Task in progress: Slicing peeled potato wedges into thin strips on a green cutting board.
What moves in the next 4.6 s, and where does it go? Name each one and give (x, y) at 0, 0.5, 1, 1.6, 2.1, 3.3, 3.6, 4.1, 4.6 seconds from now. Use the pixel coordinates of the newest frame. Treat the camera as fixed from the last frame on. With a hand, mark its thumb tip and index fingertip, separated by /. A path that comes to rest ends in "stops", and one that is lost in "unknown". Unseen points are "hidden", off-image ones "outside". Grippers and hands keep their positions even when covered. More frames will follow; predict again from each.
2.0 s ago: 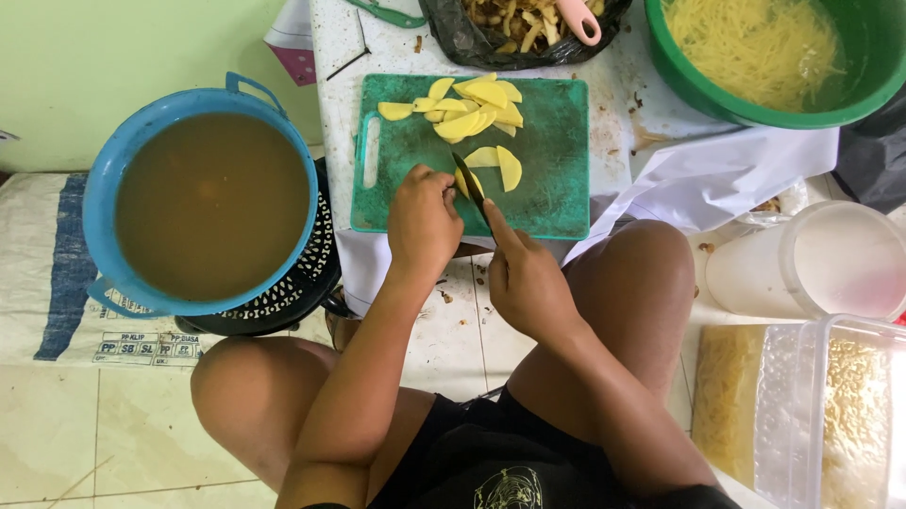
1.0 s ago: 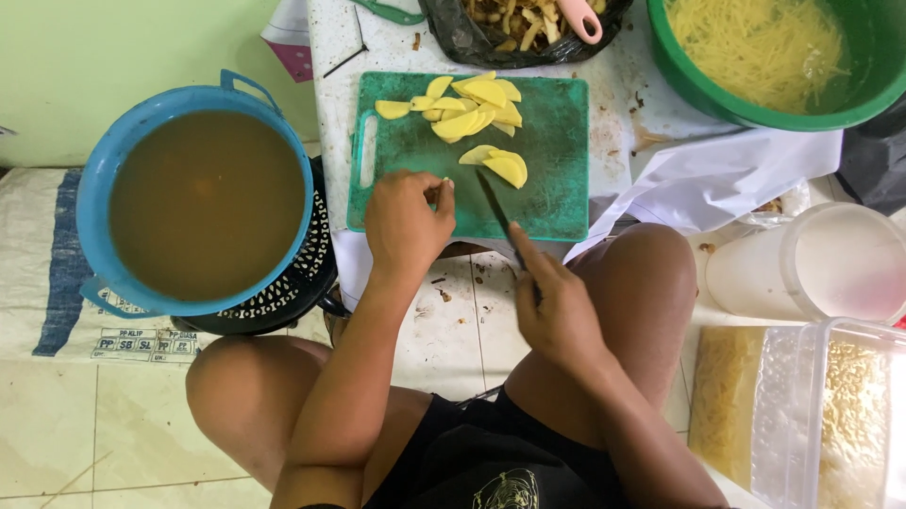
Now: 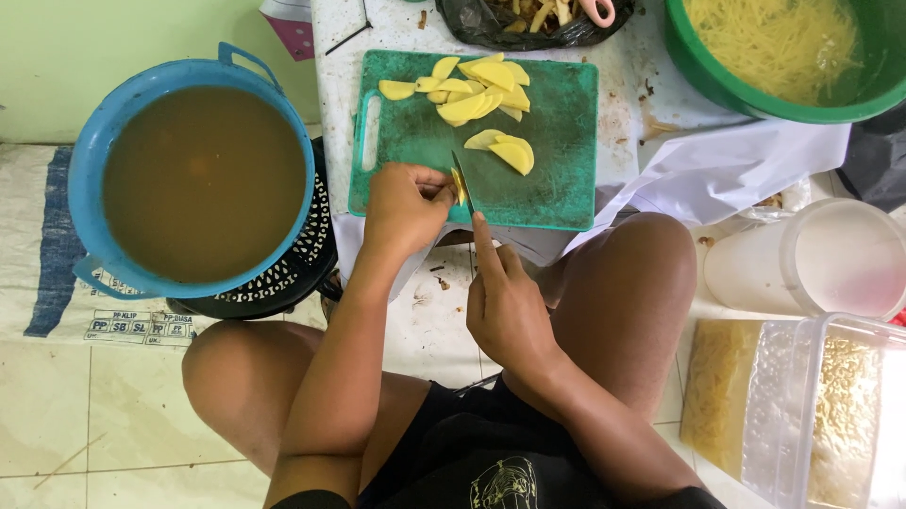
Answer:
dark-bladed kitchen knife: (469, 198) (465, 200) (461, 196) (488, 212) (541, 179) (561, 137) (532, 168) (538, 166) (535, 177)
small peeled potato wedge: (456, 185) (455, 188) (454, 187) (453, 178) (443, 168) (436, 162) (444, 176) hidden hidden
large half-moon potato wedge: (517, 154) (517, 154) (517, 154) (517, 154) (523, 149) (566, 103) stops
thin pale potato slice: (483, 140) (483, 140) (483, 140) (483, 140) (488, 137) (497, 123) stops
left hand: (444, 196)/(447, 187) (443, 196)/(447, 186) (446, 191)/(447, 182) (440, 186)/(445, 176) (421, 173)/(431, 163) (433, 179)/(429, 173) (438, 182)/(433, 168) (492, 170)/(487, 149) (515, 161)/(502, 132)
right hand: (487, 278)/(476, 217) (482, 280)/(471, 218) (479, 274)/(469, 213) (513, 286)/(501, 229) (585, 219)/(568, 185) (614, 145)/(583, 131) (553, 210)/(541, 177) (567, 199)/(549, 176) (565, 215)/(547, 187)

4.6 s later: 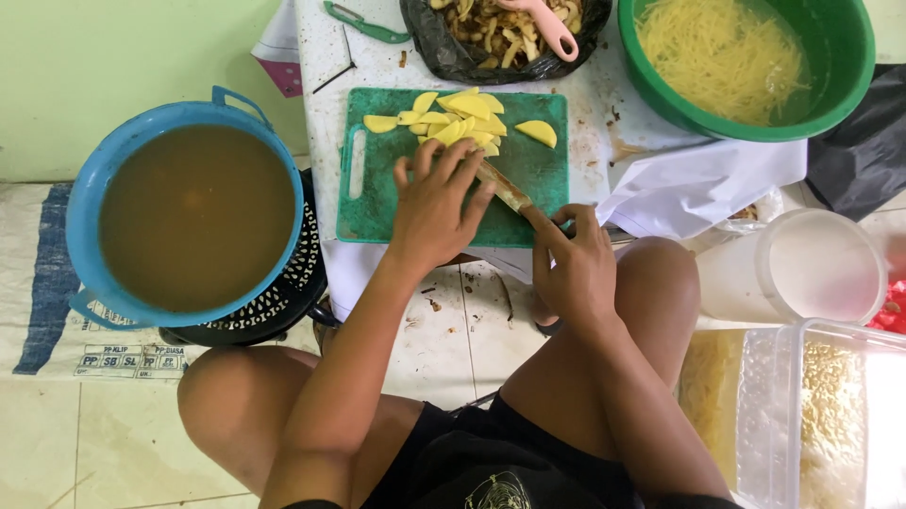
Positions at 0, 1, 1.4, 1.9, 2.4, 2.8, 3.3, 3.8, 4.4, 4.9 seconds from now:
dark-bladed kitchen knife: (515, 198) (448, 225) (447, 221) (446, 222) (442, 211) (461, 218) (446, 221) (446, 221) (442, 213) (456, 215)
left hand: (494, 183)/(483, 157) (431, 207)/(435, 206) (430, 205)/(435, 207) (429, 208)/(435, 207) (431, 203)/(433, 208) stops
right hand: (545, 233)/(527, 207) (471, 286)/(459, 239) (470, 289)/(454, 238) (471, 295)/(455, 237) (461, 279)/(449, 226) (479, 286)/(469, 235) (468, 290)/(455, 236) (468, 292)/(453, 236) (460, 285)/(450, 228) (475, 283)/(465, 232)

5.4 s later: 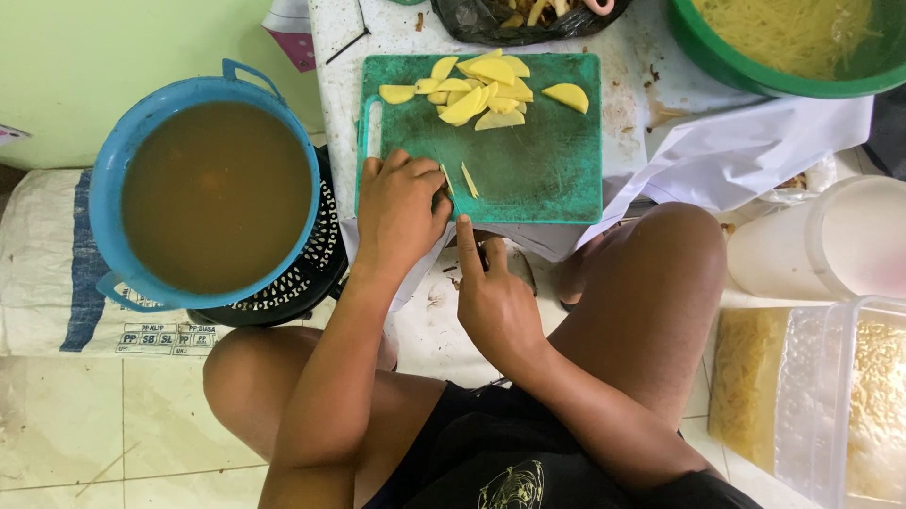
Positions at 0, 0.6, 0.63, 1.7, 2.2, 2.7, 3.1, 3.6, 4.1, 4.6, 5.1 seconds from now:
dark-bladed kitchen knife: (456, 202) (471, 185) (472, 184) (453, 194) (481, 182) (459, 198) (455, 196) (476, 188) (458, 198) (454, 190) (477, 188)
bunch of short potato strips: (469, 180) (472, 179) (473, 179) (472, 179) (484, 176) stops
left hand: (450, 186)/(444, 189) (443, 186)/(443, 193) (443, 187)/(443, 193) (446, 194)/(443, 195) (445, 191)/(448, 196) (446, 190)/(446, 193) (447, 189)/(447, 192) (441, 193)/(445, 196) (428, 198)/(432, 199) (437, 185)/(444, 183) (429, 187)/(441, 183)
right hand: (475, 280)/(464, 217) (492, 262)/(482, 203) (490, 264)/(480, 205) (479, 275)/(462, 208) (497, 258)/(489, 199) (486, 269)/(470, 214) (477, 275)/(467, 211) (495, 263)/(483, 205) (483, 270)/(467, 215) (478, 262)/(464, 207) (498, 259)/(486, 206)

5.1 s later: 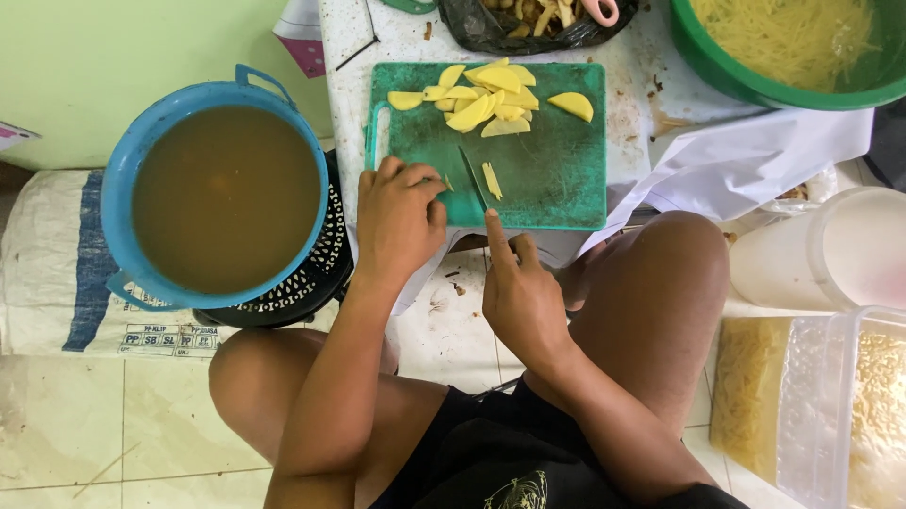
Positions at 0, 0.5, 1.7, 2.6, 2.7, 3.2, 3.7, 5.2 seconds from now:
dark-bladed kitchen knife: (481, 197) (484, 204) (544, 192) (470, 209) (476, 205) (467, 214) stops
half-moon potato slice: hidden hidden (463, 129) (450, 198) (450, 199) (457, 209) stops
bunch of short potato strips: (491, 180) (491, 180) (546, 170) stops
left hand: (434, 195)/(446, 191) (420, 193)/(434, 187) (463, 112)/(456, 120) (436, 216)/(444, 207) (435, 214)/(443, 208) (446, 209)/(448, 205) stops
right hand: (501, 266)/(489, 214) (506, 271)/(496, 217) (557, 246)/(555, 198) (495, 267)/(482, 222) (499, 266)/(488, 220) (491, 279)/(475, 229) stops

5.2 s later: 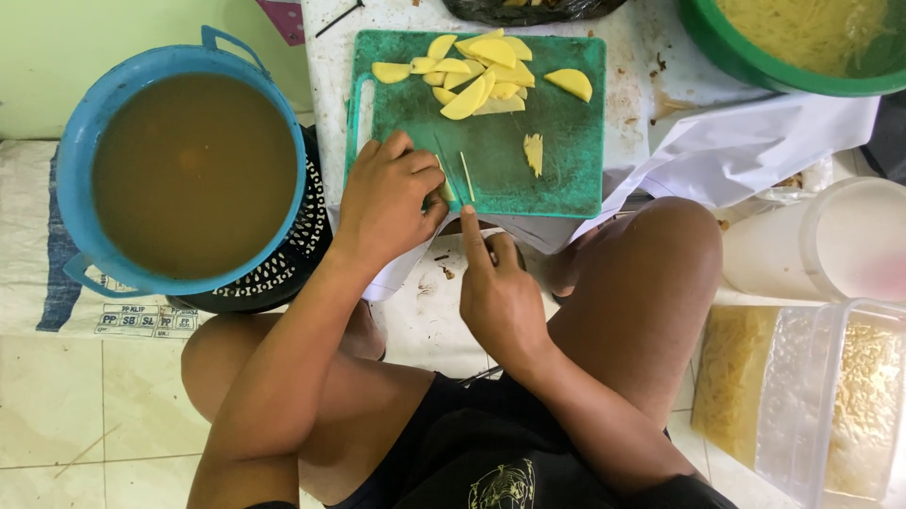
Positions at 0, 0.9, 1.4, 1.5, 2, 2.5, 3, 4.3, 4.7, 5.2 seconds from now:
dark-bladed kitchen knife: (459, 192) (450, 190) (483, 184) (467, 191) (452, 199) (449, 189) (482, 187) (481, 185) (448, 203) (447, 195)
bunch of long potato strips: (466, 175) (466, 175) (482, 166) stops
right hand: (480, 266)/(467, 209) (472, 271)/(458, 207) (498, 259)/(490, 202) (487, 266)/(477, 208) (476, 279)/(460, 215) (473, 269)/(456, 206) (498, 261)/(491, 207) (494, 260)/(488, 205) (465, 283)/(460, 222) (467, 273)/(460, 212)

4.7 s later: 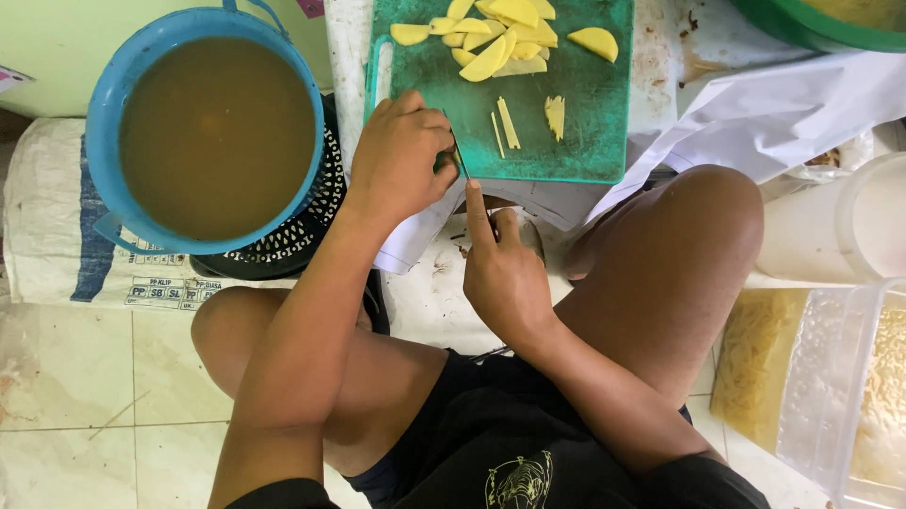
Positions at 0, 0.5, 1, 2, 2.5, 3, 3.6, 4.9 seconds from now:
dark-bladed kitchen knife: (463, 165) (462, 158) (513, 130) (483, 154) (475, 157) (472, 149) (485, 148) (473, 149)
half-moon potato slice: hidden (457, 147) hidden hidden hidden (467, 139) (471, 135) hidden
left hand: (447, 158)/(443, 156) (451, 154)/(446, 154) (453, 151)/(449, 160) (460, 148)/(459, 148) stops
right hand: (480, 251)/(475, 185) (482, 240)/(476, 175) (526, 212)/(526, 152) (500, 235)/(497, 175) (485, 242)/(487, 179) (487, 235)/(486, 167) (504, 232)/(494, 166) (491, 231)/(484, 167)

